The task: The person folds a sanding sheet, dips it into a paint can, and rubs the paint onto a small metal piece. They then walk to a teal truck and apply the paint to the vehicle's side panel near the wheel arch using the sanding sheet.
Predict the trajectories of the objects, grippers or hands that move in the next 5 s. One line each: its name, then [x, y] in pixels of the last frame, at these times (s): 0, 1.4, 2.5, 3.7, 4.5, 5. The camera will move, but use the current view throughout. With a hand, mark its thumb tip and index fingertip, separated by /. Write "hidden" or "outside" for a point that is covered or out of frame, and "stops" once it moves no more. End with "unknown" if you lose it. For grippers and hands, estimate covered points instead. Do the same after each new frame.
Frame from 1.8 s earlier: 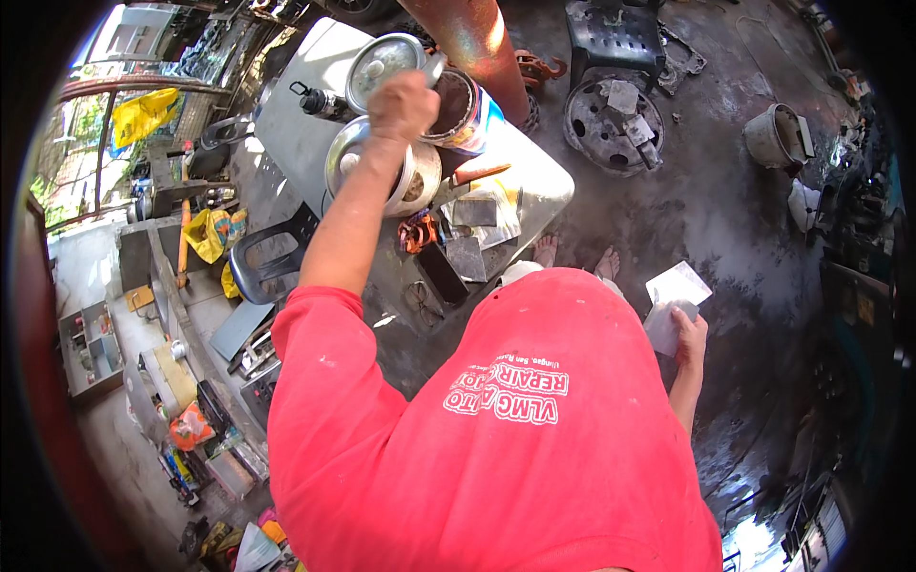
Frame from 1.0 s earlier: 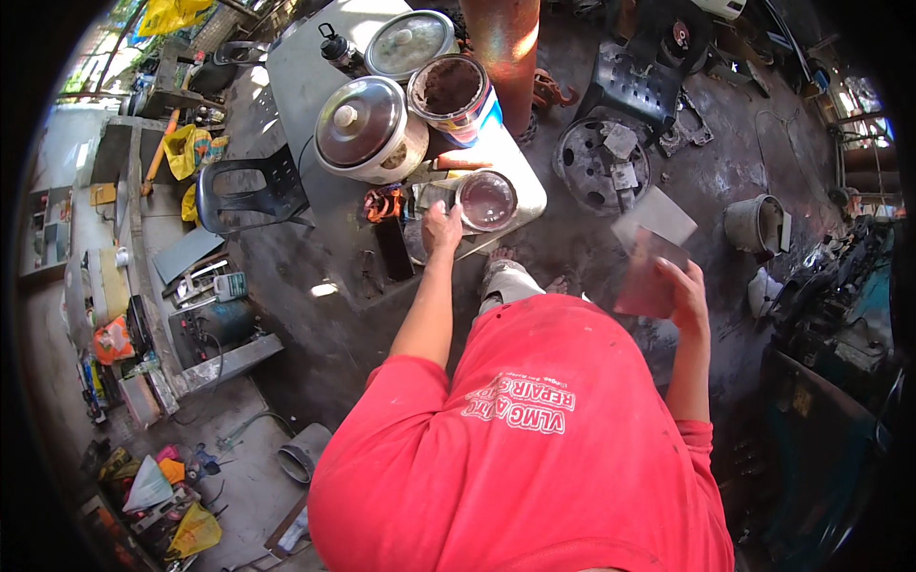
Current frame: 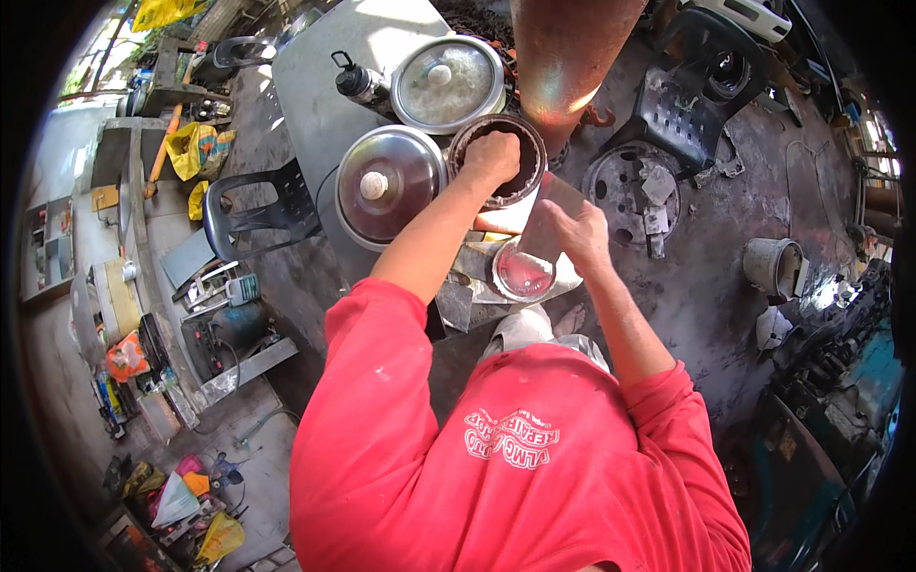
grey metal mixing plate: [551, 219] [600, 250] [753, 364] [701, 406] [712, 409] [729, 430]
thin metal spreader sheet: hidden [496, 168] hidden [735, 358] [751, 366] [763, 402]
red hardener tube: [491, 235] [491, 235] hidden [492, 224] [563, 288] [703, 313]
left hand: [507, 155]/[505, 157] [488, 175]/[486, 162] [713, 453]/[755, 465] [527, 240]/[525, 222] [562, 291]/[571, 274] [678, 333]/[698, 322]
right hand: [546, 204]/[550, 199] [608, 250]/[605, 240] [785, 361]/[773, 339] [728, 402]/[722, 384] [738, 408]/[734, 392] [742, 435]/[743, 418]

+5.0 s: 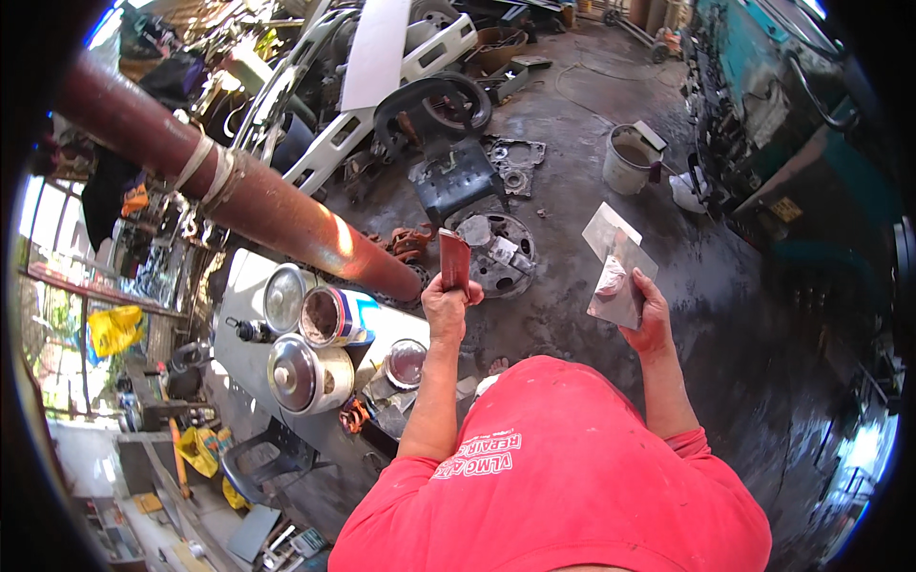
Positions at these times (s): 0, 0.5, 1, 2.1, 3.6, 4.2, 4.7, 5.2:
grey metal mixing plate: [623, 283] [641, 278] [639, 262] [619, 260] [622, 261] [614, 263] [607, 267] [589, 268]
thin metal spreader sheet: [610, 232] [637, 230] [630, 210] [621, 214] [632, 214] [622, 212] [614, 211] [584, 218]
red hardener tube: [454, 263] [500, 255] [530, 259] [562, 275] [562, 268] [558, 273] [551, 279] [443, 306]
left hand: [464, 291]/[467, 271] [491, 274]/[507, 257] [534, 261]/[544, 233] [567, 263]/[568, 265] [561, 271]/[559, 269] [560, 277]/[562, 283] [558, 280]/[556, 284] [450, 311]/[449, 306]
right hand: [638, 269]/[619, 261] [661, 269]/[641, 260] [658, 253]/[641, 242] [637, 251]/[624, 251] [638, 249]/[620, 245] [628, 253]/[613, 249] [621, 256]/[608, 253] [610, 260]/[598, 256]

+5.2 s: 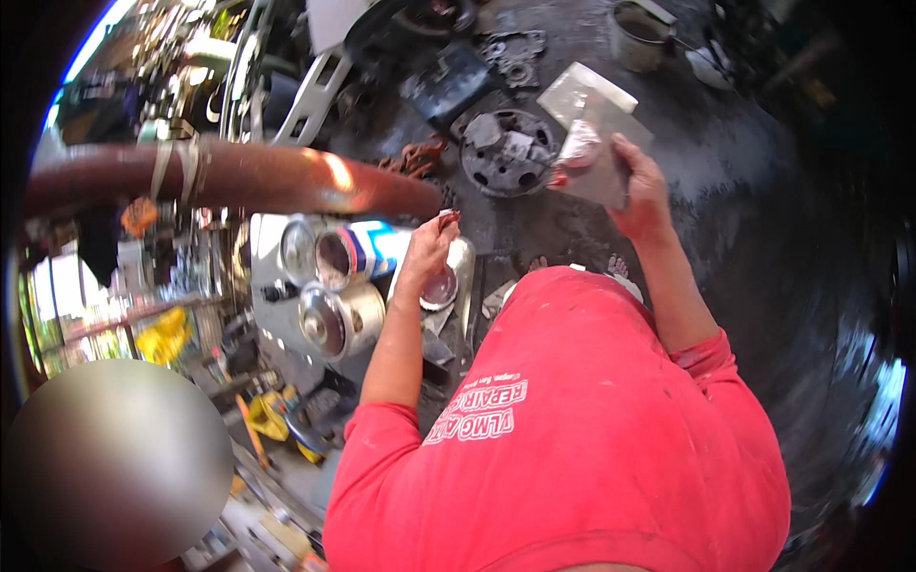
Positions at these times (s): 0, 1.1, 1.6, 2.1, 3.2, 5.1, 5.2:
grey metal mixing plate: [598, 152] [560, 163] [534, 177] [534, 195] [509, 192] outside hidden
thin metal spreader sheet: [581, 94] [527, 117] [494, 135] [497, 143] [473, 157] outside outside
red hardener tube: [448, 219] [408, 264] [449, 237] [483, 245] [421, 313] hidden hidden
left hand: [456, 223]/[456, 217] [386, 234]/[409, 237] [451, 231]/[459, 238] [486, 244]/[488, 247] [460, 306]/[455, 296] outside outside
right hand: [621, 139]/[607, 136] [570, 135]/[555, 137] [541, 157]/[540, 161] [542, 174]/[528, 177] [512, 169]/[508, 178] outside unknown

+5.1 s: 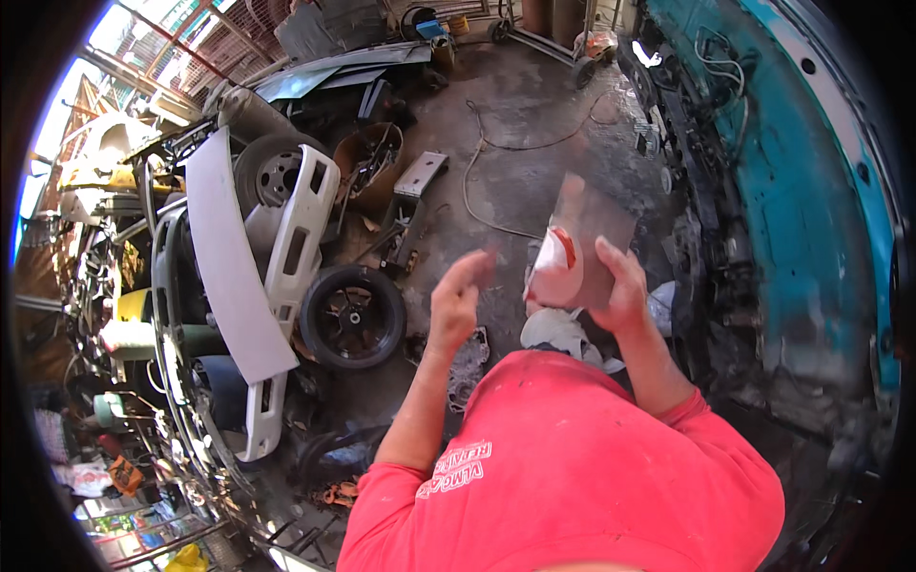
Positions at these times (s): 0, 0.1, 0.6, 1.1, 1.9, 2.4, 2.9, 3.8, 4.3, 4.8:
grey metal mixing plate: [580, 246] [568, 173] [526, 14] outside outside outside outside outside outside outside
thin metal spreader sheet: [477, 272] [470, 201] [485, 26] outside outside outside outside outside outside outside
left hand: [474, 286]/[482, 253] [465, 210]/[462, 180] [483, 29]/[498, 27] outside outside outside outside outside outside outside
right hand: [600, 250]/[576, 240] [584, 171]/[566, 168] [534, 9]/[525, 11] outside outside outside outside outside outside outside

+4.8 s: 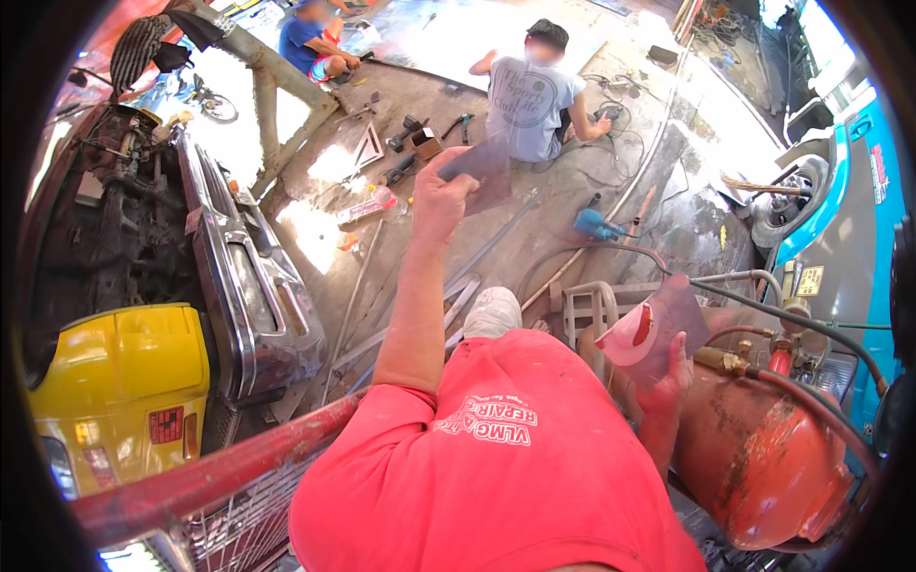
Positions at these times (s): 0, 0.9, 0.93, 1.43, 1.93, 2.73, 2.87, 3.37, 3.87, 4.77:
grey metal mixing plate: [654, 332] [543, 42] [542, 39] [616, 50] [659, 117] [622, 116] [622, 97] [645, 88] [634, 121] [666, 135]
thin metal spreader sheet: [478, 174] [475, 15] [481, 14] outside [572, 32] outside outside [574, 1] outside [559, 11]
left hand: [474, 181]/[480, 150] [475, 26]/[484, 12] [480, 26]/[487, 13] [471, 5]/outside [557, 41]/[572, 33] [544, 2]/outside [550, 12]/outside [557, 21]/[572, 14] [553, 2]/outside [538, 30]/[554, 24]
right hand: [679, 336]/[663, 316] [530, 45]/[548, 47] [526, 45]/[549, 43] [613, 44]/[607, 46] [674, 111]/[685, 115] [645, 124]/[638, 108] [631, 103]/[627, 94] [646, 81]/[656, 97] [651, 125]/[644, 109] [677, 133]/[674, 136]

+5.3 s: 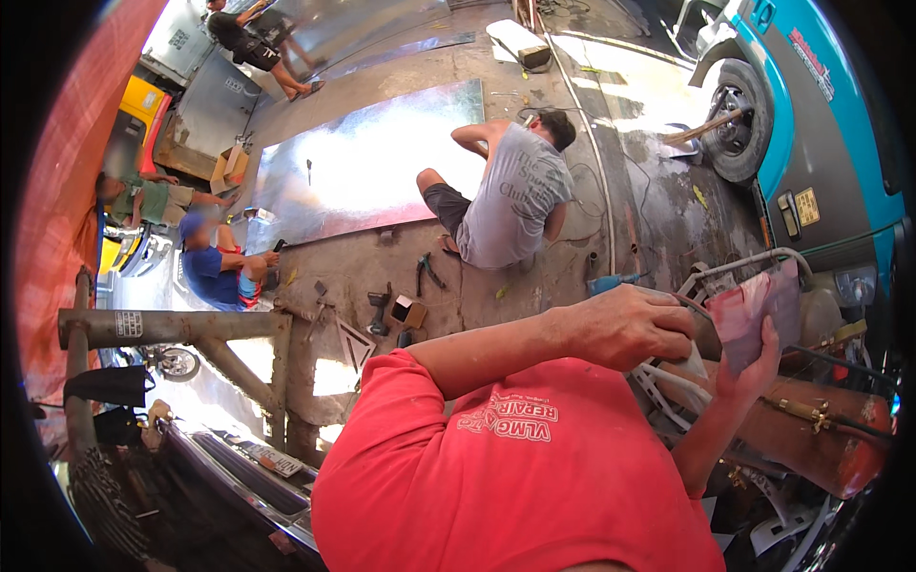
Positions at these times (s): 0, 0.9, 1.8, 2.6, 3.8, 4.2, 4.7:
grey metal mixing plate: [754, 315] [717, 350] [752, 306] [752, 300] [784, 344] [785, 304] [761, 167]
thin metal spreader sheet: [698, 335] [691, 275] hidden [648, 316] [658, 323] [667, 295] [660, 170]
left hand: [652, 340]/[674, 340] [683, 334]/[718, 325] [610, 310]/[631, 308] [603, 308]/[626, 307] [629, 318]/[653, 316] [643, 296]/[665, 289] [639, 172]/[659, 167]
right hand: [768, 328]/[761, 301] [724, 345]/[729, 319] [747, 317]/[762, 298] [746, 316]/[760, 286] [795, 353]/[792, 331] [800, 308]/[793, 290] [774, 170]/[761, 155]

